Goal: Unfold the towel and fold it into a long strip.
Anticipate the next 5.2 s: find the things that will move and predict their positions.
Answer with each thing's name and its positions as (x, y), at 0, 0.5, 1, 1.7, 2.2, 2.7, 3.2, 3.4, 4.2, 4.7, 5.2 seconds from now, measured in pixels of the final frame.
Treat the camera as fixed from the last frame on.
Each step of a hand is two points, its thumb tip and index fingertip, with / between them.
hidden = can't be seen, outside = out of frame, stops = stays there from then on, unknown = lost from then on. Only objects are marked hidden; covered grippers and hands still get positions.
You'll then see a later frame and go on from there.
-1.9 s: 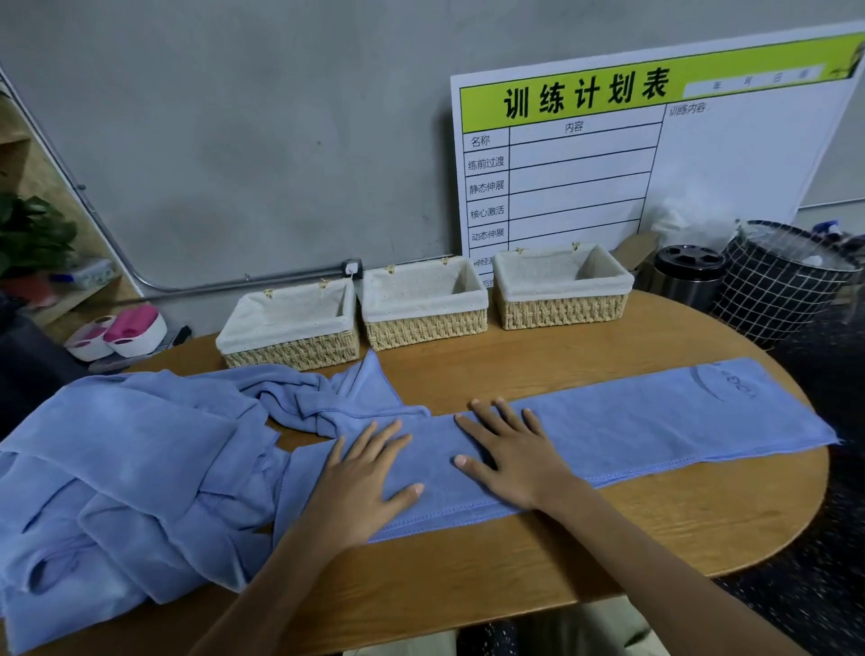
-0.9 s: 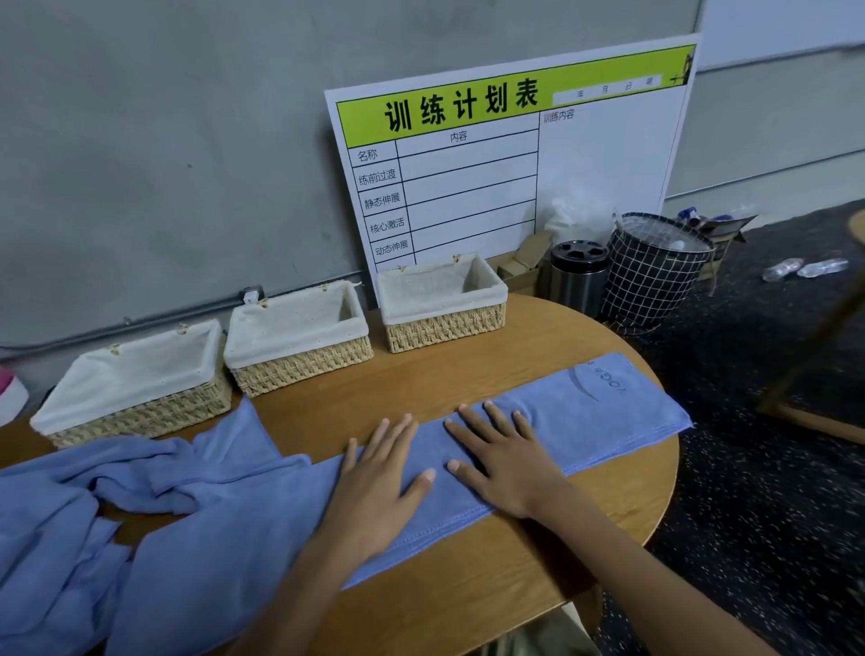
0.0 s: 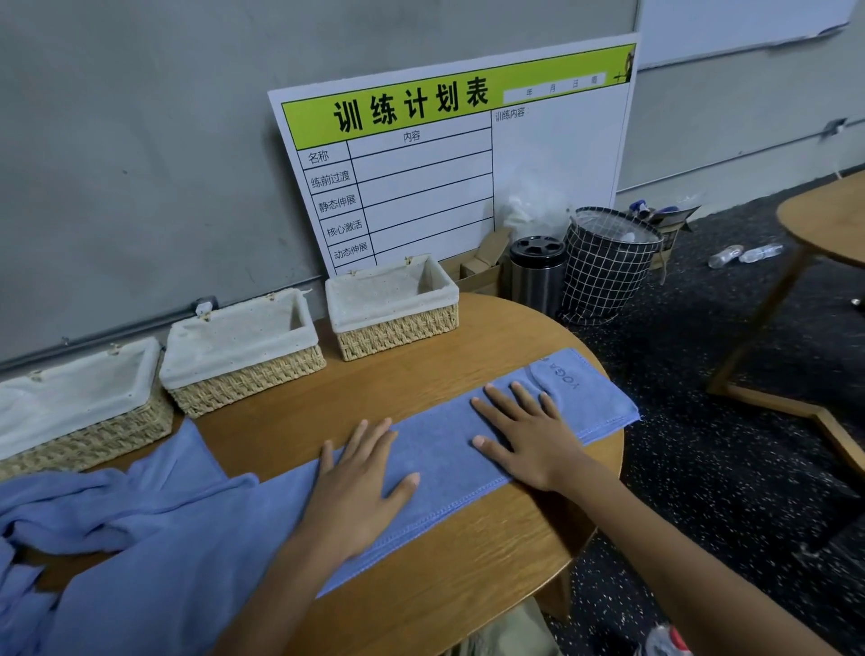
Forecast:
blue towel with printed lettering: (399, 473) (429, 461) (438, 481) (456, 475) (386, 484) (275, 534) (259, 549) (230, 587) (271, 544) (313, 525) (364, 495)
left hand: (419, 470)/(398, 420) (451, 464)/(438, 414) (510, 373)/(504, 369) (560, 337)/(561, 318) (312, 307)/(348, 331) (57, 396)/(133, 430) (113, 489)/(118, 529) (129, 499)/(147, 492) (189, 573)/(184, 516) (385, 413)/(390, 409) (424, 388)/(431, 388)
right hand: (479, 437)/(476, 393) (527, 423)/(521, 382) (579, 383)/(572, 368) (610, 370)/(617, 383) (364, 395)/(375, 406) (105, 541)/(124, 553) outside (143, 528)/(138, 559) (350, 456)/(374, 430) (397, 431)/(412, 438) (450, 427)/(454, 400)

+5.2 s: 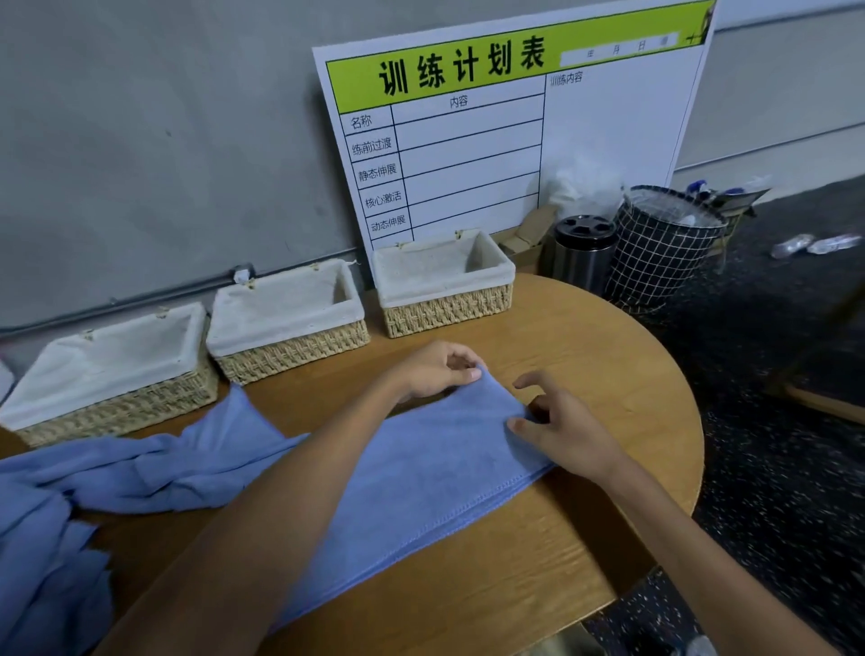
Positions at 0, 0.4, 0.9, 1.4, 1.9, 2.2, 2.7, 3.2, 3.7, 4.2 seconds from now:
blue towel with printed lettering: (412, 480) (394, 487) (326, 513) (319, 503) (331, 524) (328, 516) (360, 517) (384, 506) (383, 513) (371, 507)
left hand: (478, 373)/(485, 373) (452, 354)/(464, 348) (261, 315)/(335, 344) (210, 411)/(261, 419) (318, 500)/(295, 444) (329, 526)/(287, 446) (324, 508)/(300, 438) (367, 506)/(369, 465) (359, 558)/(367, 512) (354, 577)/(361, 512)
right hand: (507, 417)/(512, 388) (485, 401)/(493, 366) (330, 456)/(322, 396) (219, 550)/(228, 507) (334, 481)/(329, 445) (344, 482)/(336, 442) (389, 463)/(431, 475) (418, 471)/(454, 495) (416, 509)/(422, 500) (412, 590)/(397, 508)

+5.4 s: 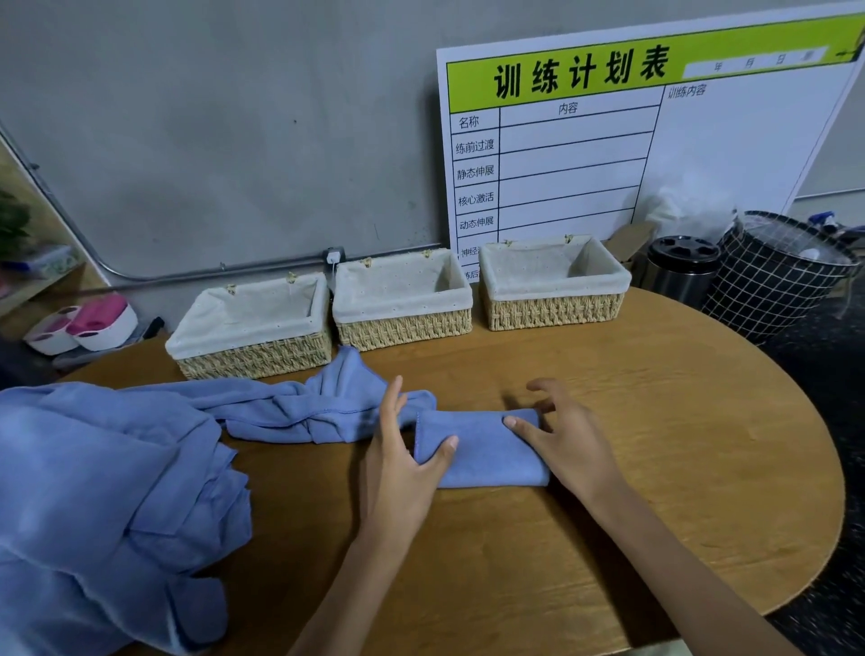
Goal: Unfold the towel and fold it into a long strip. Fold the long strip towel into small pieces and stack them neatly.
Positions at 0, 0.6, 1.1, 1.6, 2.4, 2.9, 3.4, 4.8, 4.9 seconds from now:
blue towel with printed lettering: (481, 448) (484, 452) (482, 449) (485, 449) (535, 444) (524, 384) (435, 353) (422, 349) (421, 350)
left hand: (454, 436)/(396, 376) (452, 431)/(410, 390) (439, 431)/(409, 396) (447, 435)/(409, 400) (529, 429)/(521, 346) (503, 370)/(504, 318) (413, 343)/(397, 332) (392, 347)/(376, 332) (393, 348)/(377, 331)
right hand: (506, 418)/(526, 383) (512, 419)/(522, 402) (513, 420)/(516, 398) (523, 431)/(532, 407) (540, 410)/(545, 366) (544, 364)/(576, 325) (459, 341)/(494, 298) (453, 338)/(470, 309) (452, 338)/(469, 311)

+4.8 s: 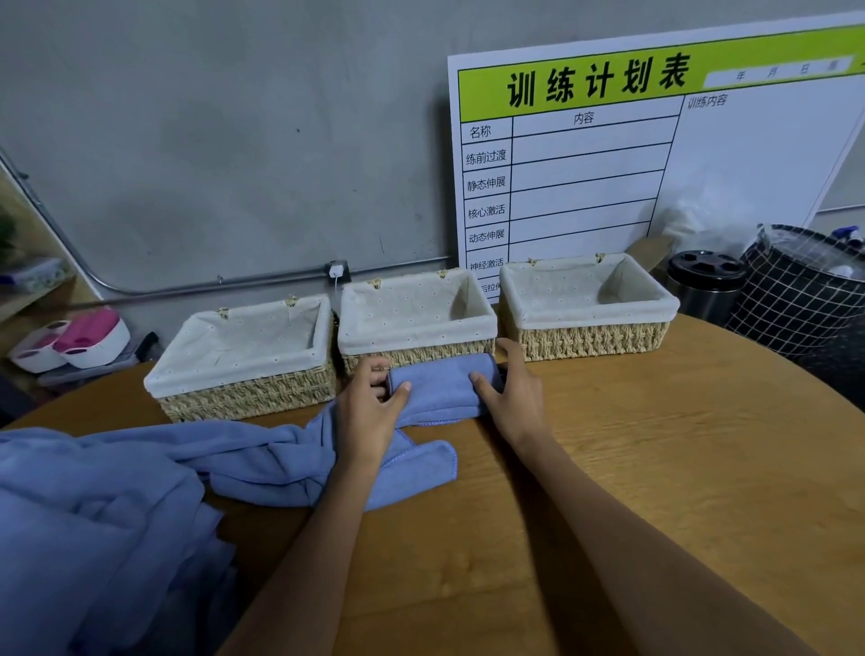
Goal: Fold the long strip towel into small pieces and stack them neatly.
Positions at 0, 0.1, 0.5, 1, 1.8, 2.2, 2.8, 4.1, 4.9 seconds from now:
blue towel: (270, 464) (270, 464) (270, 464) (288, 472) (271, 447) (278, 415) (320, 363) (466, 378) (516, 523)
left hand: (406, 383)/(388, 365) (407, 383)/(388, 364) (385, 369)/(383, 358) (240, 455)/(267, 454) (250, 401)/(244, 384) (226, 362)/(221, 373) (184, 201)/(161, 235) (189, 251)/(135, 271) (371, 396)/(339, 393)
right hand: (476, 373)/(496, 340) (476, 373)/(494, 342) (480, 365)/(500, 342) (301, 476)/(307, 456) (275, 357)/(278, 370) (316, 281)/(324, 295) (437, 195)/(494, 236) (734, 153)/(789, 212) (645, 334)/(710, 355)

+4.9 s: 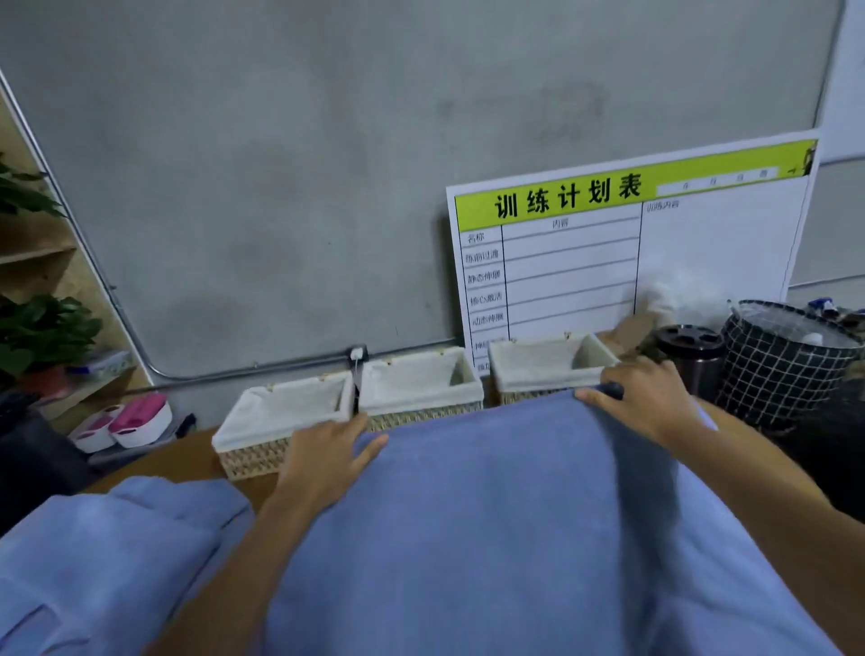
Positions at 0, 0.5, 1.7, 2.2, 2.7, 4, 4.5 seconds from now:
blue towel: (493, 541) (503, 561) (497, 570) (503, 566) (504, 566) (511, 568) (517, 561)
left hand: (383, 438)/(359, 440) (383, 488)/(375, 495) (371, 511)/(366, 505) (366, 519)/(361, 506) (364, 521)/(352, 491) (591, 486)/(595, 467) (638, 516)/(620, 477)
right hand: (578, 390)/(623, 404) (581, 438)/(594, 438) (600, 457)/(598, 449) (604, 458)/(599, 450) (606, 465)/(602, 449) (638, 471)/(627, 464) (688, 484)/(664, 456)

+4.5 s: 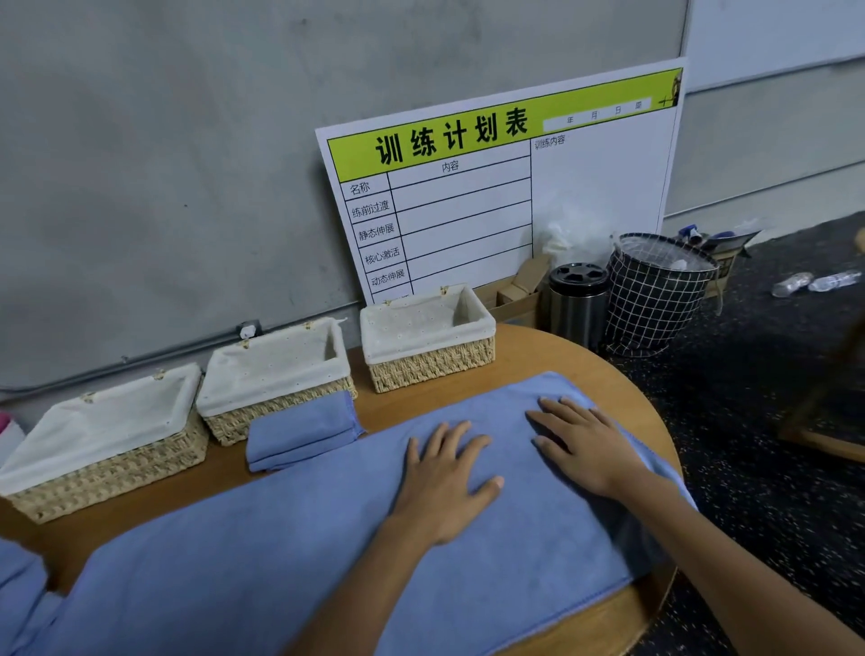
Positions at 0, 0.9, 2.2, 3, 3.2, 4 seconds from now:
blue towel: (378, 548) (375, 543) (379, 554) (362, 555) (361, 554) (354, 575)
left hand: (498, 476)/(487, 436) (497, 474)/(485, 430) (234, 492)/(238, 484) (221, 489)/(223, 490) (211, 489)/(218, 495) (183, 518)/(192, 525)
right hand: (542, 436)/(530, 406) (542, 428)/(536, 422) (424, 423)/(429, 411) (424, 401)/(433, 408) (428, 404)/(433, 406) (449, 429)/(460, 429)

